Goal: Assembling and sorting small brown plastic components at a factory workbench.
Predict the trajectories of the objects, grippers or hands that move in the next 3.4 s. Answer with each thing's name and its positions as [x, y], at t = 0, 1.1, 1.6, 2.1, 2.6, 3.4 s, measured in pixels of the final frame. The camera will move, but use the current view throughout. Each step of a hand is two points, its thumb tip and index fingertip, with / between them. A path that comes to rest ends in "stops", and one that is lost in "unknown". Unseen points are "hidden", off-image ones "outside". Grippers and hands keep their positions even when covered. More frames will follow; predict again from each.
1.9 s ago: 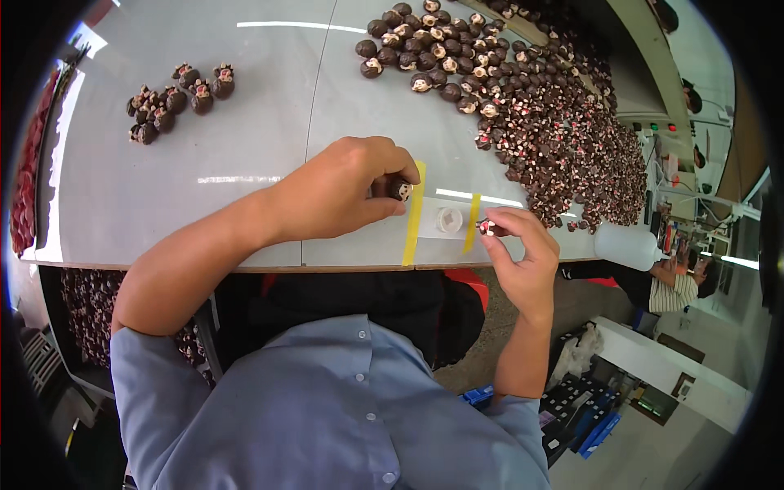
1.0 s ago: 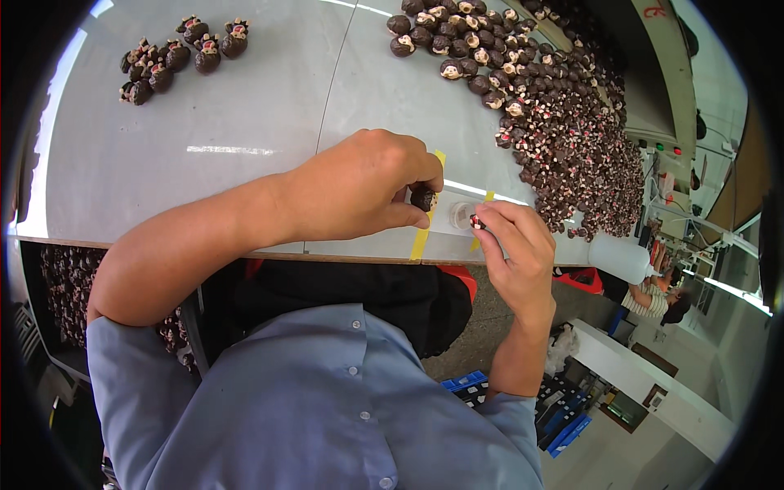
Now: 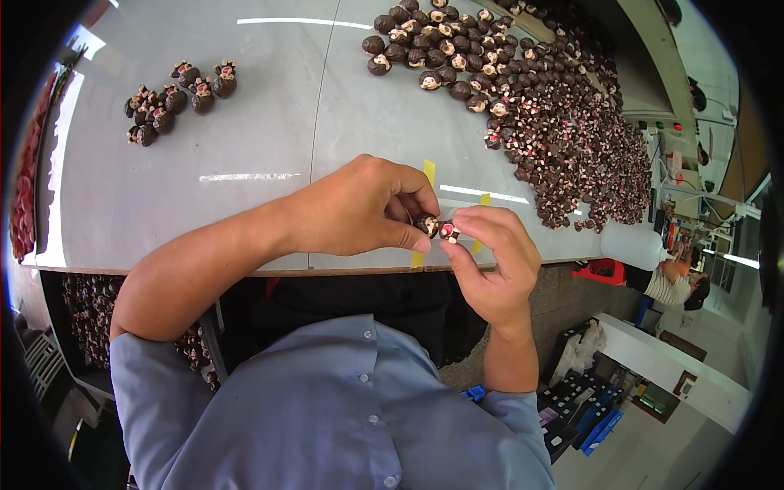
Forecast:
brown round doll head: [426, 225] [328, 119] [277, 101] [231, 89] stops
small brown and pink doll body: [448, 232] [323, 101] [275, 85] [231, 74] stops
brown round doll head: [379, 65] [379, 65] [379, 65] [380, 98] [410, 175] [419, 197]
small brown and pink doll body: hidden [525, 174] [508, 186] [513, 205] [509, 209] [479, 228]
left hand: [423, 247]/[427, 215] [333, 122]/[305, 97] [298, 72]/[265, 31] [374, 107]/[372, 86] [410, 192]/[418, 162] [415, 211]/[427, 184]
right hand: [444, 239]/[460, 219] [521, 183]/[531, 173] [500, 191]/[510, 189] [493, 199]/[509, 190] [499, 217]/[504, 198] [489, 234]/[484, 217]

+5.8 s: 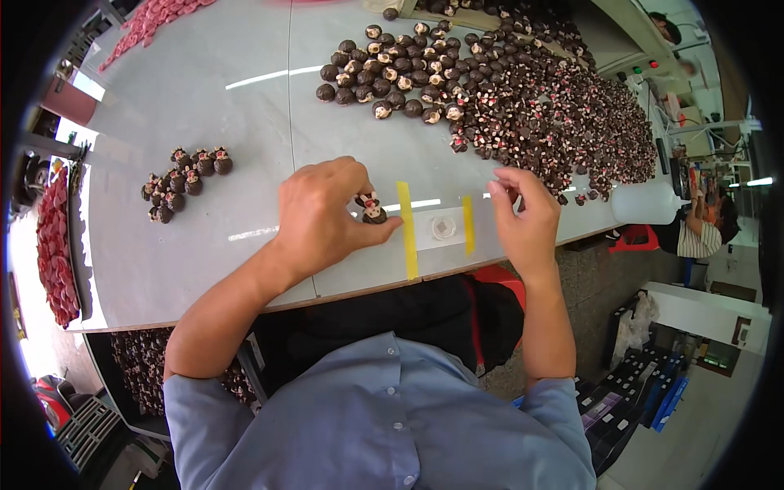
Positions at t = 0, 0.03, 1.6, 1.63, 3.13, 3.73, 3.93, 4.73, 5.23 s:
brown round doll head: [375, 214] [367, 207] [237, 167] stops
small brown and pink doll body: [368, 201] [360, 194] [235, 155] stops
brown round doll head: [381, 109] [381, 109] [376, 195] [378, 196] [409, 230] [413, 239] [409, 239] [390, 244] [256, 154]
small brown and pink doll body: hidden hidden [487, 222] [486, 223] [468, 231] [426, 240] [426, 240] [390, 229] [245, 147]
left hand: [384, 220]/[362, 198] [378, 211]/[352, 192] [389, 209]/[391, 187] [389, 211]/[392, 188] [413, 251]/[412, 220] [415, 260]/[417, 230] [412, 260]/[415, 229] [402, 252]/[384, 223] [278, 153]/[241, 150]
right hand: [482, 191]/[492, 176] [485, 182]/[492, 168] [485, 230]/[484, 207] [486, 233]/[484, 210] [479, 237]/[474, 217] [436, 245]/[433, 227] [436, 246]/[434, 228] [463, 224]/[477, 198] [498, 163]/[501, 149]

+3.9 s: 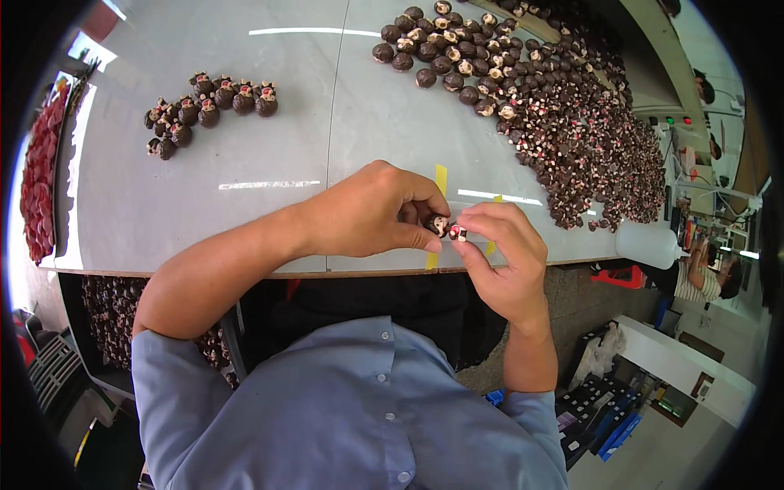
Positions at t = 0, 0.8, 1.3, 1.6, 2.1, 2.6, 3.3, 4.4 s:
brown round doll head: [436, 225] [418, 228] [289, 98] stops
small brown and pink doll body: [457, 232] [422, 212] [278, 88] stops
brown round doll head: hidden [437, 79] [437, 79] [437, 79] [428, 119] [417, 165] [424, 193] [435, 212]
small brown and pink doll body: hidden hidden [540, 166] [529, 166] [516, 167] [522, 169] [496, 229] [495, 227]
left hand: [433, 248]/[440, 216] [421, 236]/[413, 203] [308, 103]/[269, 90] [372, 98]/[355, 54] [411, 101]/[410, 88] [425, 137]/[415, 157] [423, 211]/[435, 185] [434, 231]/[439, 202]
right hand: [460, 239]/[466, 220] [489, 222]/[510, 200] [529, 169]/[535, 157] [513, 165]/[525, 156] [499, 167]/[521, 155] [505, 168]/[512, 153] [500, 236]/[501, 215] [497, 234]/[499, 212]

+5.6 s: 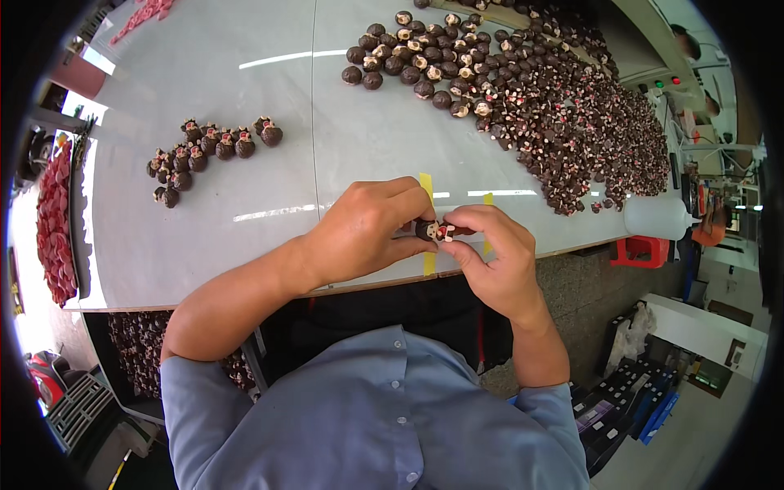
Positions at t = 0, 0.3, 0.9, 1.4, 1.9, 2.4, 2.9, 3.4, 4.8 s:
brown round doll head: [428, 230] [428, 240] [377, 176] [306, 158] [249, 147] stops
small brown and pink doll body: [446, 232] [443, 233] [372, 163] [299, 145] [243, 135] stops
brown round doll head: [352, 76] [352, 76] [352, 76] [352, 76] [347, 123] [405, 188] [410, 194] [419, 208] [431, 231]
small brown and pink doll body: hidden hidden hidden [513, 148] [508, 170] [515, 194] [501, 215] [476, 227] [449, 238]
left hand: [430, 247]/[429, 214] [433, 264]/[457, 218] [380, 176]/[352, 157] [326, 105]/[302, 76] [379, 113]/[357, 111] [408, 207]/[414, 177] [414, 212]/[421, 183] [428, 227]/[431, 200] [435, 252]/[433, 222]
right hand: [446, 242]/[451, 218] [442, 241]/[477, 166] [536, 184]/[543, 165] [486, 144]/[506, 143] [491, 166]/[505, 164] [500, 188]/[514, 183] [506, 220]/[504, 198] [494, 232]/[486, 212] [454, 247]/[461, 226]

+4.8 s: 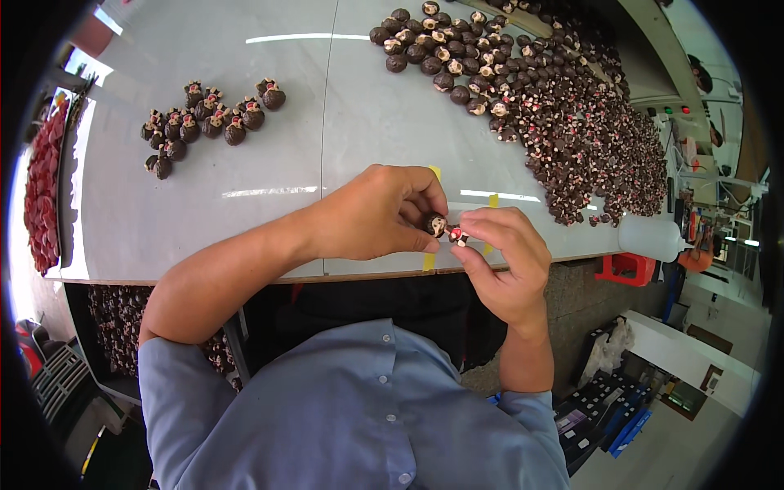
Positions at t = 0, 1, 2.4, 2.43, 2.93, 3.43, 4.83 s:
brown round doll head: [435, 225] [428, 236] [329, 93] [328, 91] [229, 75] [147, 138] [147, 138]
small brown and pink doll body: [457, 235] [444, 226] [325, 80] [324, 79] [224, 64] [147, 125] [147, 125]
brown round doll head: hidden hidden hidden hidden hidden [371, 41] [430, 202]
small brown and pink doll body: hidden hidden hidden hidden hidden [533, 221] [515, 223]
left hand: [435, 247]/[435, 217] [429, 261]/[442, 219] [324, 88]/[292, 71] [324, 86]/[291, 69] [251, 70]/[206, 69] [388, 73]/[363, 43] [427, 215]/[436, 194]
right hand: [455, 245]/[466, 223] [451, 232]/[469, 210] [543, 277]/[542, 264] [541, 277]/[541, 266] [550, 234]/[559, 227] [531, 226]/[540, 228] [511, 232]/[516, 210]

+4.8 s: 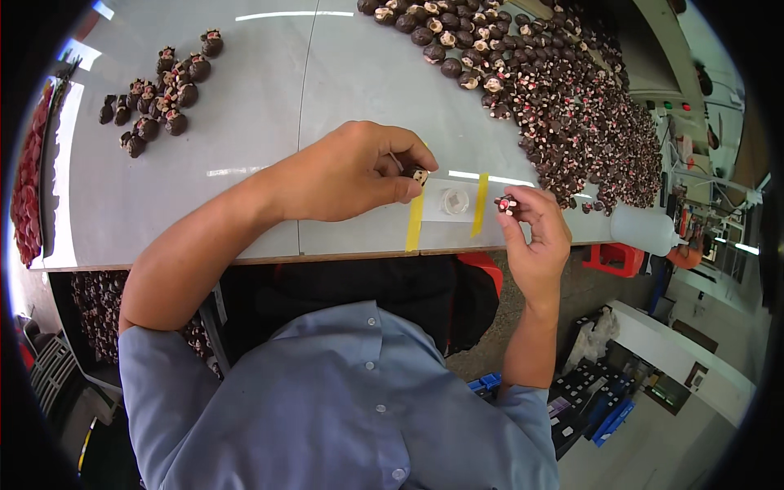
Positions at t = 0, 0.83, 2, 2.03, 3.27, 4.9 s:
brown round doll head: [416, 179] [409, 184] [423, 204] [425, 205] [419, 220] [215, 21]
small brown and pink doll body: [506, 205] [451, 205] [452, 213] [450, 213] [436, 215] [214, 10]
left hand: [412, 193]/[423, 171] [413, 203]/[423, 177] [424, 231]/[425, 195] [424, 232]/[424, 195] [416, 245]/[450, 201] [337, 29]/outside
right hand: [501, 214]/[507, 191] [489, 215]/[479, 194] [459, 225]/[471, 204] [456, 224]/[468, 204] [436, 224]/[486, 149] [510, 197]/[518, 174]

